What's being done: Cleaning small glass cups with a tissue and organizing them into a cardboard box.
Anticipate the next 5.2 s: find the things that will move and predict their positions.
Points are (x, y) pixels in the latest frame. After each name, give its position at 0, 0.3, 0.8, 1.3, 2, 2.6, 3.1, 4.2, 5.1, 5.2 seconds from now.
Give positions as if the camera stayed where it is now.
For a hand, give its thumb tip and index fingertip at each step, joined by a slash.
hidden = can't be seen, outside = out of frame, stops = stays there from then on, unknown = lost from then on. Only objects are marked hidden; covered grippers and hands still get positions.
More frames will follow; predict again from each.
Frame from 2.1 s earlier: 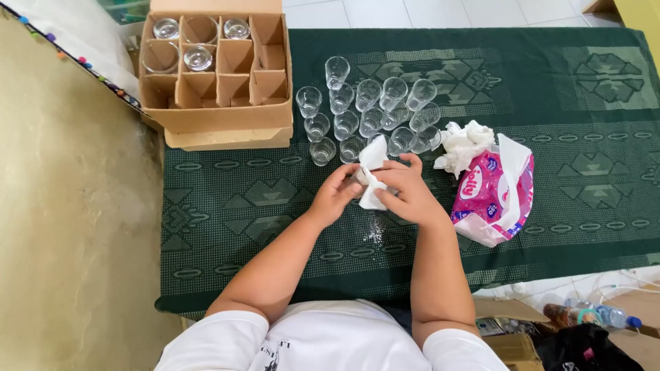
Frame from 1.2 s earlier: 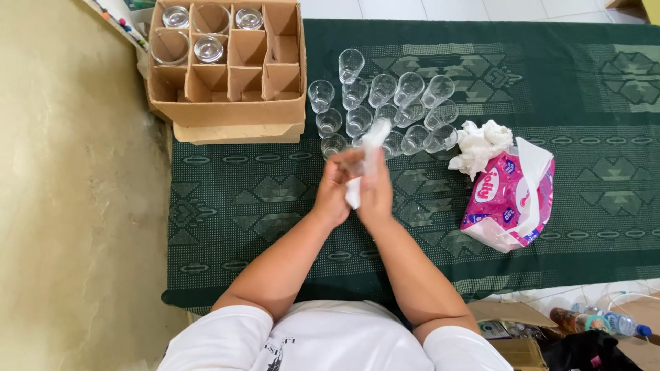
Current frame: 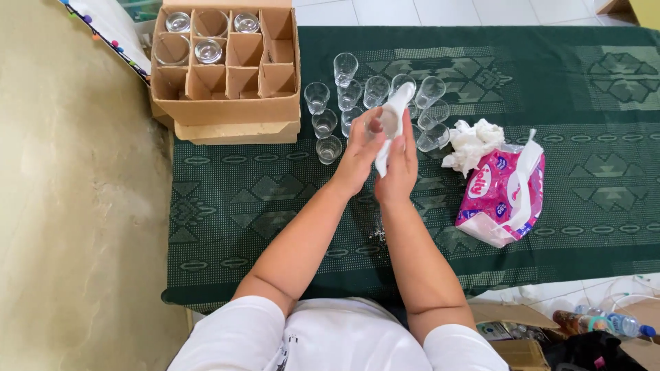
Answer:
white tissue: (395, 115) (405, 100) (399, 95) (394, 88) (402, 128) (382, 134) (377, 134) (388, 126) (398, 134) (392, 143)
small clear glass cup: (381, 126) (385, 112) (383, 108) (381, 111) (364, 113) (370, 134) (364, 129) (374, 123) (381, 128) (378, 136)
left hand: (383, 135)/(379, 108) (385, 126)/(376, 102) (368, 111)/(374, 100) (365, 126)/(373, 78) (378, 136)/(357, 84) (355, 108)/(371, 121) (368, 131)/(373, 113) (367, 125)/(375, 91) (375, 138)/(377, 108) (359, 125)/(375, 113)
right hand: (386, 152)/(405, 121) (384, 141)/(404, 108) (394, 129)/(409, 95) (398, 130)/(405, 95) (399, 137)/(412, 129) (363, 168)/(370, 155) (372, 148)/(369, 155) (378, 137)/(371, 145) (376, 152)/(375, 160) (378, 154)/(376, 161)

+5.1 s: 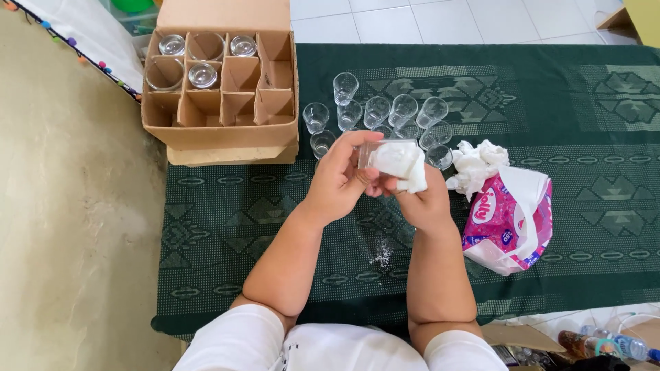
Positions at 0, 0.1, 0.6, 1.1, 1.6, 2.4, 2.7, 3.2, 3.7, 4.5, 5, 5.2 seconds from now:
white tissue: (403, 163) (396, 171) (396, 171) (438, 175) (400, 194) (421, 167) (436, 159) (437, 152) (450, 151) (346, 180) (340, 182) (362, 166)
small clear glass cup: (386, 157) (382, 163) (373, 169) (354, 171) (354, 178) (376, 176) (389, 183) (389, 168) (391, 164) (339, 203) stops
left hand: (379, 167)/(381, 135) (363, 153)/(378, 138) (385, 190)/(382, 146) (335, 137)/(358, 165) (348, 144)/(367, 165) (381, 165)/(367, 149) (394, 188)/(375, 154) (392, 175)/(390, 139) (387, 170)/(392, 139) (336, 196)/(328, 197) (334, 199)/(327, 195) (335, 178)/(333, 162)
right hand: (380, 181)/(378, 188) (381, 182)/(379, 188) (392, 186)/(385, 192) (420, 180)/(431, 146) (379, 213)/(385, 194) (410, 180)/(398, 180) (402, 174)/(414, 164) (373, 188)/(393, 153) (373, 174)/(405, 157) (338, 214)/(343, 184) (336, 206)/(339, 186) (346, 181)/(363, 170)

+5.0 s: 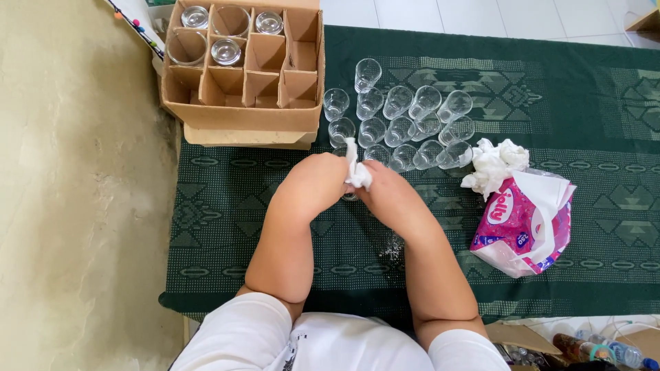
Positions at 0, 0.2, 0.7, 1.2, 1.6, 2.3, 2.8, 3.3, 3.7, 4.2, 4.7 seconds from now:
white tissue: (357, 168) (382, 152) (363, 100) (317, 19) (322, 13) (320, 12) (364, 104) (423, 191) (437, 166) (433, 191) (430, 198)
small clear glass cup: (268, 24) (268, 24) (268, 24) (268, 24) (281, 19) (266, 1) (304, 90) (378, 218) (409, 222) (407, 212) (399, 211)
left hand: (350, 185)/(342, 180) (356, 163)/(354, 146) (281, 49)/(276, 42) (290, 19)/(284, 14) (297, 26)/(291, 16) (299, 12)/outside (342, 94)/(347, 40) (398, 213)/(394, 164) (415, 219)/(405, 179) (409, 213)/(389, 184) (400, 214)/(384, 184)
right hand: (351, 192)/(355, 172) (364, 168)/(382, 158) (380, 83)/(363, 75) (317, 24)/(313, 16) (318, 40)/(318, 17) (304, 20)/outside (351, 89)/(370, 47) (433, 192)/(457, 156) (446, 177)/(468, 175) (428, 193)/(443, 199) (425, 202)/(433, 202)

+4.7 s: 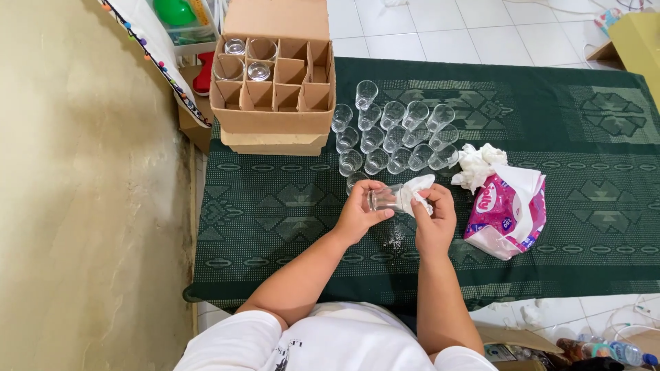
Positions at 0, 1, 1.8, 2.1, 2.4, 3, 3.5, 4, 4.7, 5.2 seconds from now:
white tissue: (415, 194) (412, 197) (416, 201) (415, 195) (423, 203) (423, 203) (418, 187) (430, 178) (430, 191) (425, 200)
small clear glass cup: (387, 199) (384, 198) (401, 205) (404, 203) (411, 206) (414, 208) (417, 187) (421, 181) (424, 181) (425, 192)
left hand: (391, 213)/(374, 188) (390, 210)/(377, 183) (405, 218)/(397, 192) (397, 215)/(400, 186) (400, 217)/(408, 194) (414, 223)/(401, 191) (398, 178)/(408, 170) (438, 195)/(427, 164) (444, 195)/(427, 164) (432, 206)/(425, 174)
right hand: (410, 198)/(417, 197) (402, 214)/(406, 210) (408, 210)/(429, 196) (410, 209)/(424, 194) (417, 207)/(421, 190) (443, 206)/(429, 182) (438, 194)/(418, 179) (466, 232)/(445, 216) (476, 259)/(452, 243) (476, 262)/(450, 247)

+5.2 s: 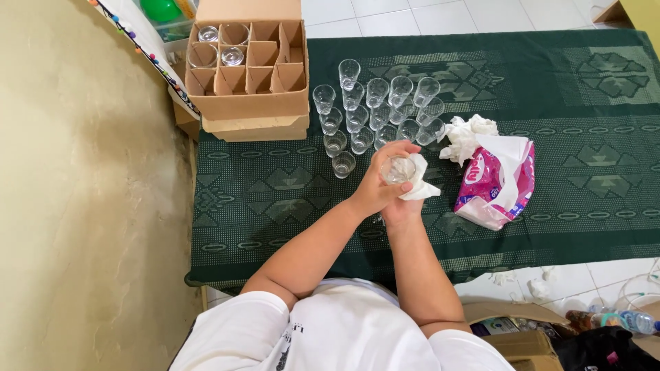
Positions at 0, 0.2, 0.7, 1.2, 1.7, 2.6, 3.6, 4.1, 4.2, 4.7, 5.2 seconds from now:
white tissue: (419, 181) (417, 180) (398, 193) (392, 204) (397, 194) (390, 188) (384, 182) (390, 185) (385, 187) (397, 174) (388, 179)
small clear glass cup: (398, 170) (395, 167) (391, 178) (387, 182) (382, 178) (382, 183) (379, 180) (385, 182) (382, 184) (389, 173) (384, 177)
left hand: (417, 186)/(410, 154) (415, 182)/(400, 150) (409, 190)/(393, 159) (405, 194)/(387, 166) (399, 192)/(379, 161) (372, 172)/(383, 165) (376, 152)/(384, 168) (371, 161)/(383, 163) (372, 159)/(378, 172) (379, 177)/(384, 156) (371, 157)/(381, 172)
right hand: (472, 242)/(446, 228) (467, 242)/(441, 228) (417, 173)/(392, 166) (404, 177)/(387, 175) (400, 185)/(395, 185) (395, 202)/(393, 203) (383, 193)/(388, 193) (378, 197)/(386, 203) (390, 194)/(395, 197) (392, 185)/(380, 202) (387, 186)/(388, 192)

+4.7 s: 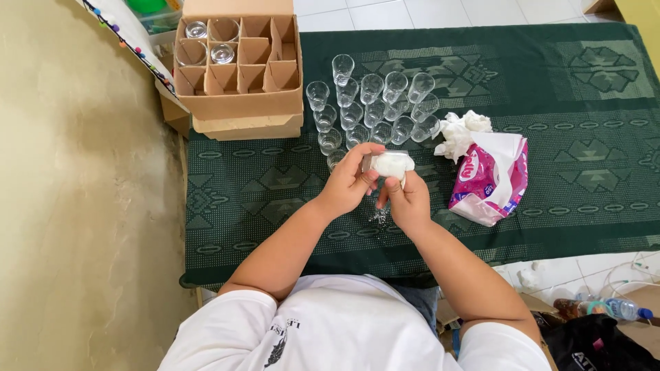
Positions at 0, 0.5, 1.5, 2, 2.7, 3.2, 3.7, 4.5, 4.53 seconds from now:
white tissue: (393, 165) (383, 170) (392, 145) (374, 165) (372, 168) (385, 155) (374, 170) stops
small clear glass cup: (385, 164) (379, 168) (384, 144) (372, 164) (370, 167) (378, 154) (370, 168) stops
left hand: (374, 168)/(379, 147) (366, 148)/(376, 163) (379, 150)/(380, 129) (363, 137)/(370, 155) (356, 139)/(366, 163) (366, 152)/(374, 138) (354, 140)/(371, 155) (366, 158)/(373, 161) (366, 158)/(373, 162)
right hand: (387, 176)/(376, 194) (383, 177)/(384, 183) (389, 153)/(380, 161) (374, 173)/(384, 172) (377, 175)/(384, 175) (372, 170)/(379, 179) (368, 183)/(386, 180) (364, 190)/(386, 183) (364, 192)/(386, 184)

